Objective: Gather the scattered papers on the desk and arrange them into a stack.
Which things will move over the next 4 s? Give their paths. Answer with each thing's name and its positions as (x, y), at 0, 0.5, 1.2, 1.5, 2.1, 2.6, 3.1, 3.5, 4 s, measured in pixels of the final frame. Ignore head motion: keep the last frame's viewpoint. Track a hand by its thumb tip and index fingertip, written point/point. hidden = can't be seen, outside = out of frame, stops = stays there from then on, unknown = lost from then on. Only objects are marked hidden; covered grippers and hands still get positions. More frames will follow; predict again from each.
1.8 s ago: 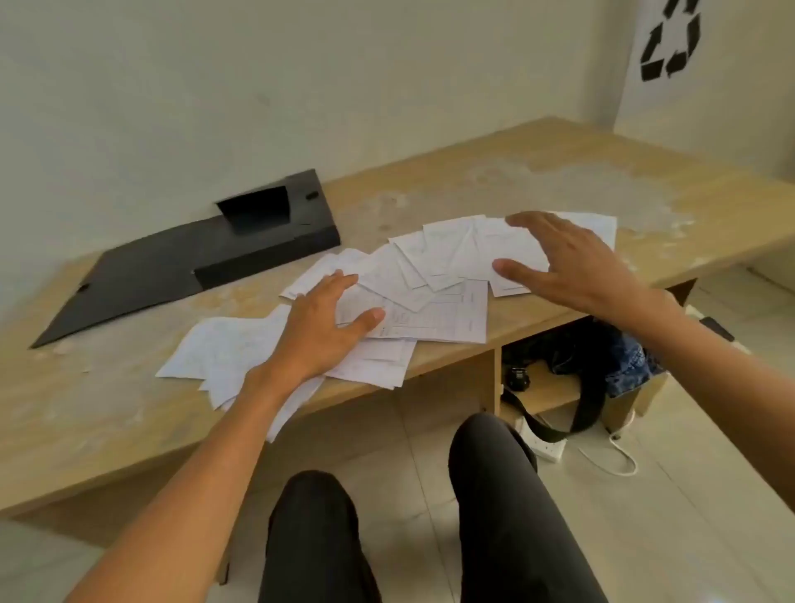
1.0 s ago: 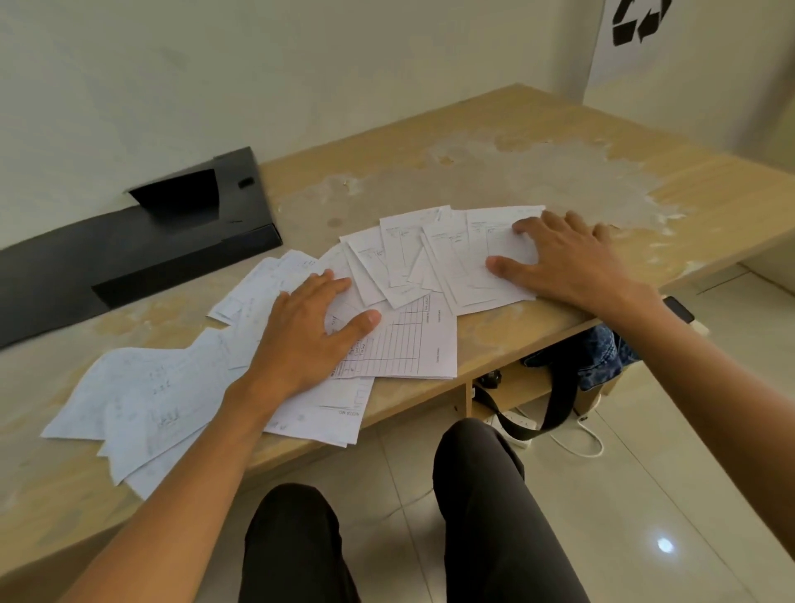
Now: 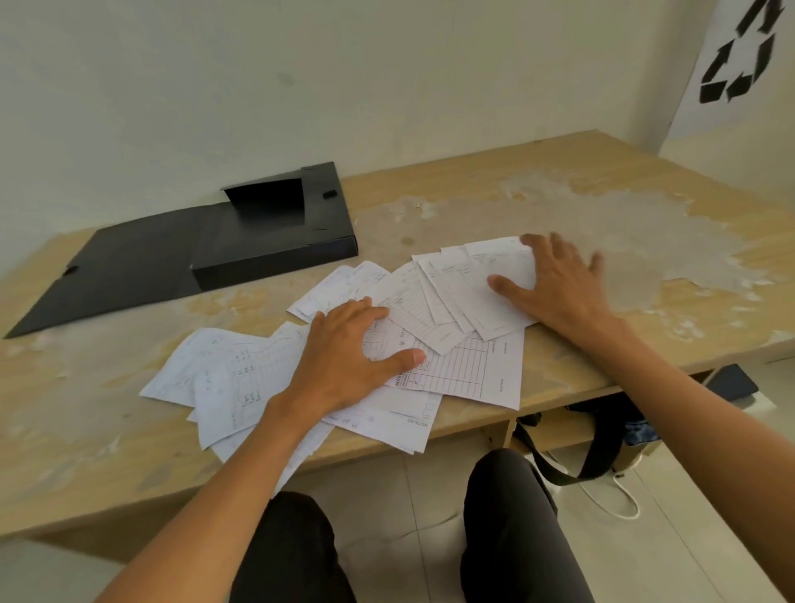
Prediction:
white paper receipts: (391, 342) (391, 341) (391, 341) (391, 343) (391, 344) (395, 343) (388, 344) (371, 353) (367, 355)
left hand: (419, 353)/(390, 306) (419, 353)/(390, 305) (421, 352)/(393, 306) (417, 348)/(392, 320) (419, 349)/(399, 312) (416, 349)/(404, 294) (416, 340)/(392, 304) (409, 369)/(348, 288) (405, 367)/(352, 298)
right hand: (492, 279)/(523, 240) (472, 278)/(511, 232) (476, 279)/(494, 238) (458, 277)/(483, 247) (444, 281)/(458, 249) (435, 291)/(447, 255) (437, 320)/(435, 269) (429, 389)/(419, 291) (428, 336)/(430, 277)

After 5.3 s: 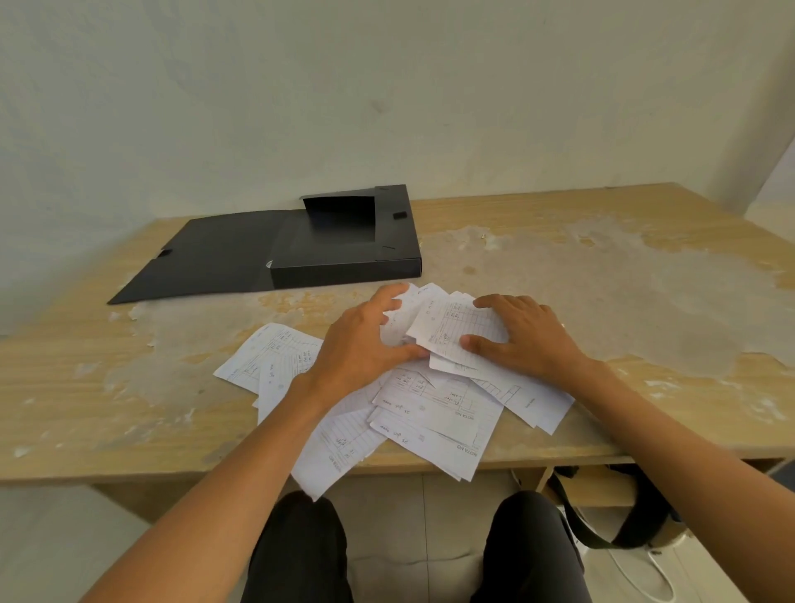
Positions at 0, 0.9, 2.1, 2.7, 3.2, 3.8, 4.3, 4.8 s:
white paper receipts: (416, 373) (408, 370) (397, 371) (394, 368) (393, 365) (387, 370) (368, 376) (366, 370)
left hand: (433, 349)/(407, 283) (419, 370)/(380, 300) (405, 344)/(372, 284) (496, 469)/(420, 321) (436, 417)/(440, 403) (353, 387)/(360, 379) (369, 490)/(318, 358) (285, 390)/(283, 384)
right hand: (462, 336)/(475, 300) (454, 326)/(470, 296) (432, 316)/(446, 289) (431, 317)/(445, 289) (431, 319)/(444, 291) (411, 329)/(423, 295) (399, 330)/(410, 298) (384, 337)/(397, 305)

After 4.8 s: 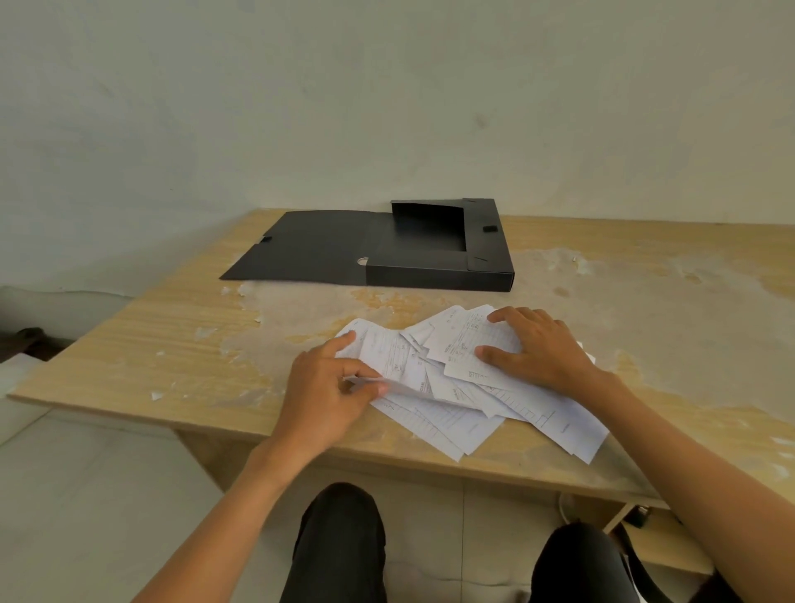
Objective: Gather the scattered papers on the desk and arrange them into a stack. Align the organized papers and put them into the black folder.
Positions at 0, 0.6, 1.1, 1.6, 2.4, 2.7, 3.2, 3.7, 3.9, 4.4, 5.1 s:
white paper receipts: (457, 375) (457, 376) (457, 378) (461, 379) (475, 374) (478, 375) (492, 371) (481, 364) (470, 353) (465, 232) (462, 228)
left hand: (384, 381)/(382, 375) (331, 367)/(337, 330) (415, 418)/(362, 326) (414, 415)/(366, 317) (417, 416)/(397, 343) (426, 406)/(408, 329) (453, 332)/(435, 325) (491, 371)/(472, 338) (473, 366)/(456, 325) (460, 269)/(459, 216) (453, 247)/(449, 205)
right hand: (476, 346)/(488, 316) (471, 351)/(480, 320) (469, 348)/(479, 320) (470, 347)/(480, 320) (470, 348)/(480, 322) (472, 348)/(482, 321) (473, 346)/(485, 318) (465, 345)/(477, 315) (468, 329)/(487, 293) (506, 247)/(503, 227) (496, 263)/(509, 226)

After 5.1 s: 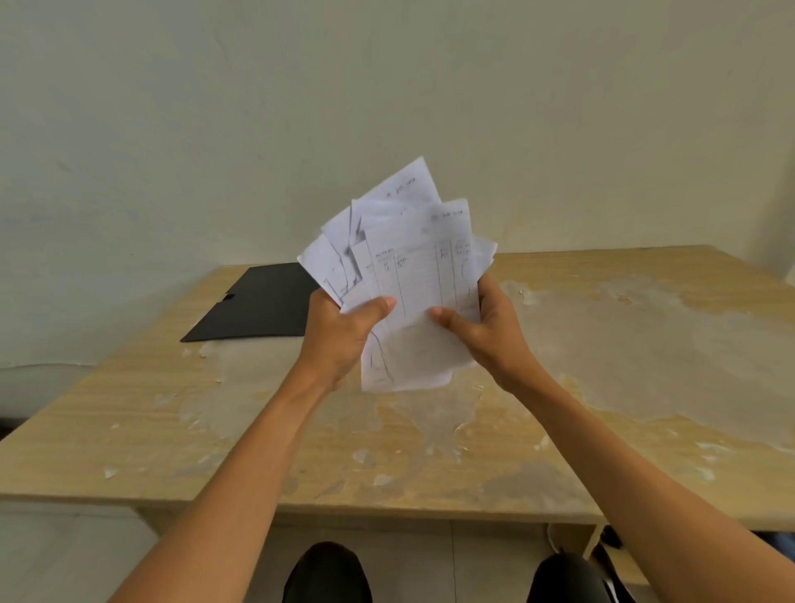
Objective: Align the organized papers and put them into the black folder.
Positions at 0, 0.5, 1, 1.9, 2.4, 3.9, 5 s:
white paper receipts: (400, 280) (403, 331) (403, 345) (397, 355) (400, 357) (406, 358) (405, 354)
left hand: (393, 298)/(384, 262) (395, 348)/(387, 317) (400, 359)/(391, 329) (392, 336)/(368, 309) (366, 303)/(331, 282) (393, 320)/(380, 299) (392, 344)/(394, 337)
right hand: (434, 308)/(444, 274) (426, 365)/(444, 335) (410, 368)/(439, 316) (405, 362)/(419, 328) (410, 354)/(430, 321) (412, 325)/(437, 268) (413, 353)/(410, 339)

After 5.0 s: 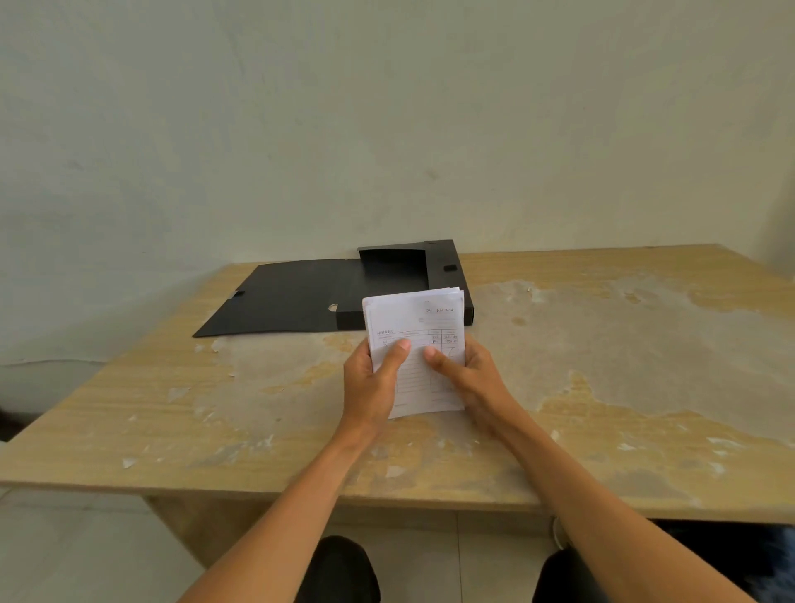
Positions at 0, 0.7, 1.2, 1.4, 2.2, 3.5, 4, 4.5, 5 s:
white paper receipts: (417, 348) (410, 326) (416, 360) (417, 358) (418, 365) (376, 316) (359, 265) (397, 276) (411, 281)
left hand: (404, 339)/(406, 332) (406, 301)/(409, 294) (407, 353)/(374, 306) (403, 343)/(379, 305) (394, 350)/(386, 340) (367, 310)/(368, 303) (350, 257)/(350, 253) (394, 273)/(392, 275) (425, 279)/(407, 278)
right hand: (425, 348)/(421, 334) (414, 315)/(420, 302) (441, 356)/(446, 326) (437, 346)/(459, 290) (440, 354)/(435, 339) (399, 338)/(396, 329) (416, 284)/(421, 293) (423, 299)/(436, 305) (423, 297)/(447, 296)

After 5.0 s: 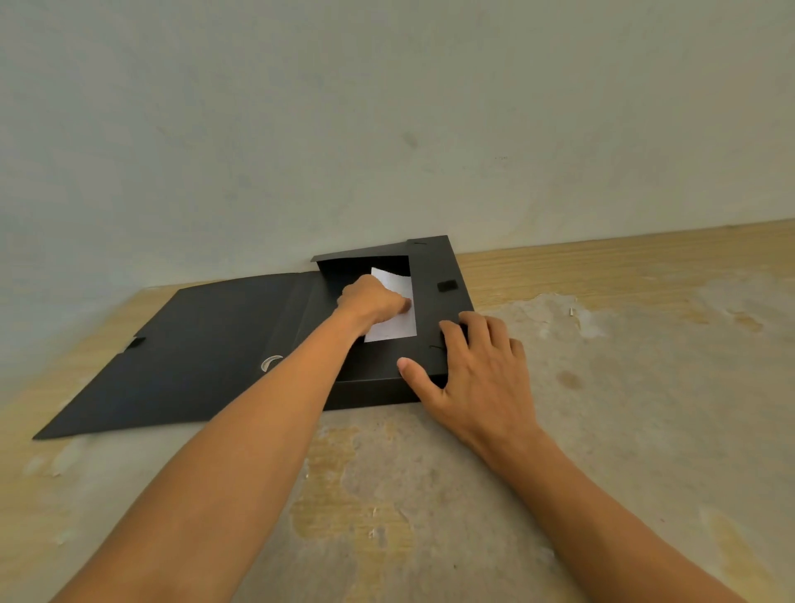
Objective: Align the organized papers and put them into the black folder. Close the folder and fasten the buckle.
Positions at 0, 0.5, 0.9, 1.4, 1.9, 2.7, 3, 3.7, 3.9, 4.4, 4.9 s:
black box folder: (304, 333) (304, 333) (304, 333) (304, 333) (296, 334) (271, 336) (286, 324) (365, 315) (372, 318) stops
left hand: (410, 302)/(384, 300) (383, 290)/(386, 287) (322, 305)/(307, 307) (157, 373)/(77, 392) (147, 361)/(95, 379) (16, 287)/outside (66, 193)/(61, 186) (454, 339)/(447, 314) (479, 361)/(467, 341) (451, 302)/(455, 283) (464, 290)/(467, 276)
right hand: (407, 355)/(446, 338) (407, 353)/(446, 337) (398, 362)/(438, 334) (387, 387)/(433, 334) (386, 387)/(432, 337) (384, 387)/(431, 332) (379, 382)/(429, 315) (432, 392)/(492, 319) (445, 393)/(498, 320) (451, 378)/(474, 318) (447, 383)/(473, 319)

